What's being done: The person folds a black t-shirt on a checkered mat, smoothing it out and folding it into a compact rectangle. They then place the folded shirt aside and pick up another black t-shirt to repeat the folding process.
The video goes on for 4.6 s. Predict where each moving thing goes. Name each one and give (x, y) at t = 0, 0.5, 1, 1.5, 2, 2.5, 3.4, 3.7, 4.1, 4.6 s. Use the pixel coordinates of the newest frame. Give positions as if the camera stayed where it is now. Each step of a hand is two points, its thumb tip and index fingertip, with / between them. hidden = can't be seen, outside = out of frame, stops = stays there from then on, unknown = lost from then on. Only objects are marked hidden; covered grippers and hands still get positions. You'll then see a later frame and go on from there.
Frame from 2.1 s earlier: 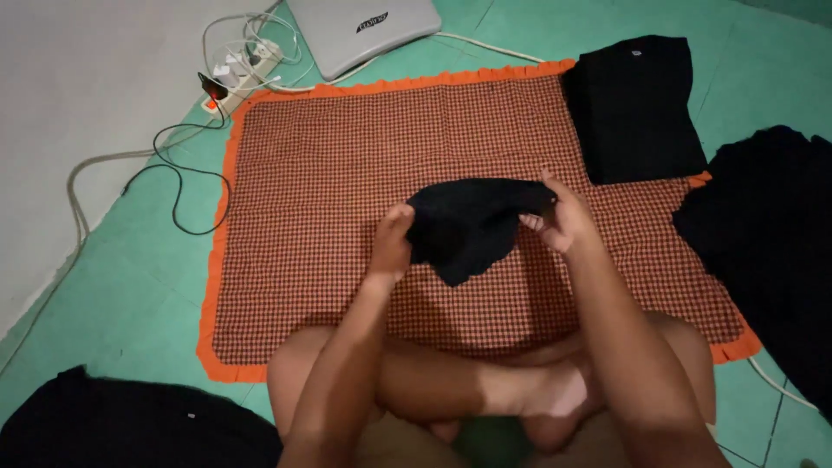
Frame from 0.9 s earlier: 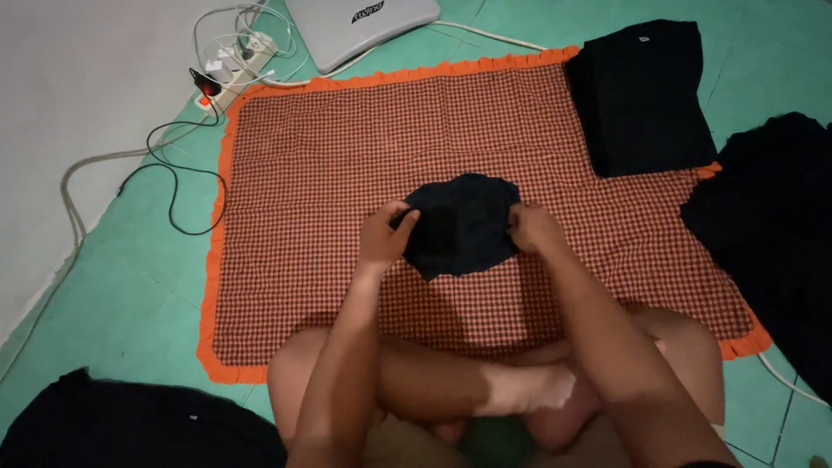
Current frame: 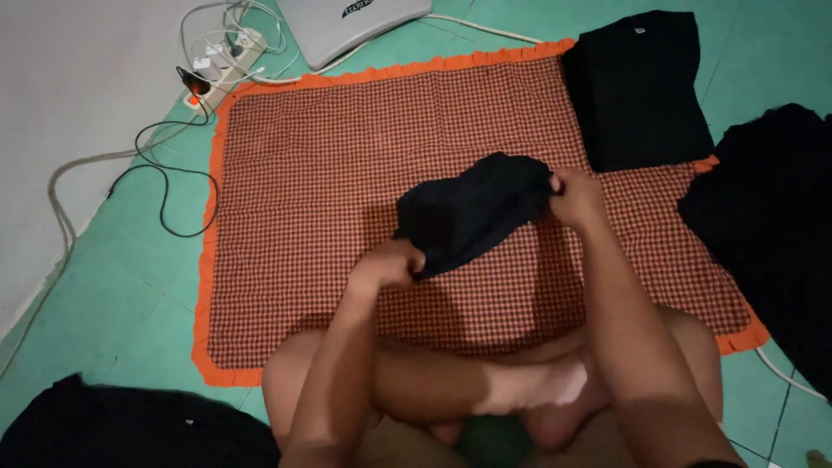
black t-shirt: (473, 211) (468, 209) (539, 183) (538, 204) (523, 197) (517, 193) (513, 190) (514, 193) (519, 189) (524, 203)
left hand: (411, 283)/(416, 275) (432, 252)/(421, 249) (535, 233)/(518, 243) (473, 230)/(472, 220) (460, 212)/(468, 209) (446, 205)/(452, 198) (428, 186)/(435, 186) (451, 206)/(439, 200) (464, 201)/(464, 205) (483, 244)/(472, 234)
right hand: (556, 195)/(554, 189) (485, 226)/(473, 200) (571, 158)/(570, 109) (603, 142)/(593, 133) (589, 134)/(586, 124) (551, 173)/(558, 169) (572, 160)/(570, 150) (576, 166)/(569, 151) (587, 134)/(575, 123) (536, 207)/(546, 178)

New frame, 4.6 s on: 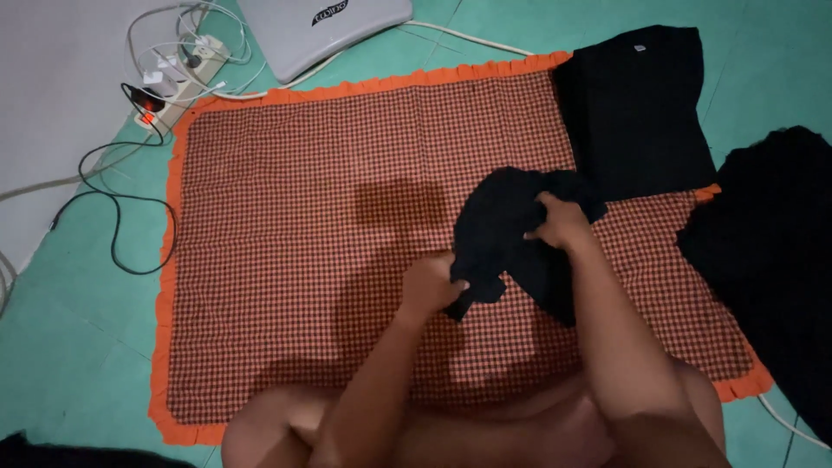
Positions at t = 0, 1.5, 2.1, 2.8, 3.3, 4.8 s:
black t-shirt: (514, 234) (411, 229) (343, 226) (349, 220) (361, 223) (392, 218)
left hand: (468, 283)/(457, 270) (358, 270)/(354, 267) (287, 278)/(285, 281) (285, 279)/(286, 273) (241, 274)/(223, 273) (357, 191)/(374, 157)
right hand: (526, 236)/(537, 203) (407, 110)/(398, 100) (282, 115)/(279, 101) (472, 248)/(473, 211) (533, 250)/(544, 207) (517, 241)/(527, 228)

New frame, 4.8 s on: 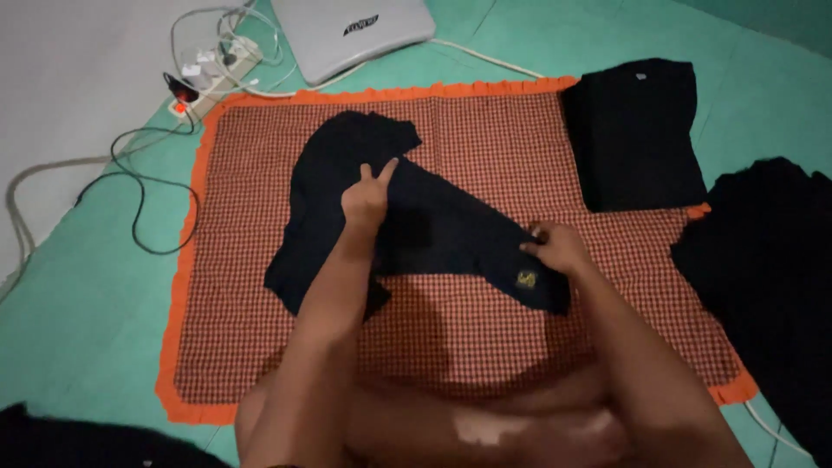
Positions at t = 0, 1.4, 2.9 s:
black t-shirt: (406, 218) (434, 215) (433, 209)
left hand: (375, 191)/(393, 161) (409, 179)/(420, 144) (356, 286)/(357, 287)
right hand: (522, 248)/(531, 237) (536, 185)/(551, 156) (564, 261)/(560, 252)

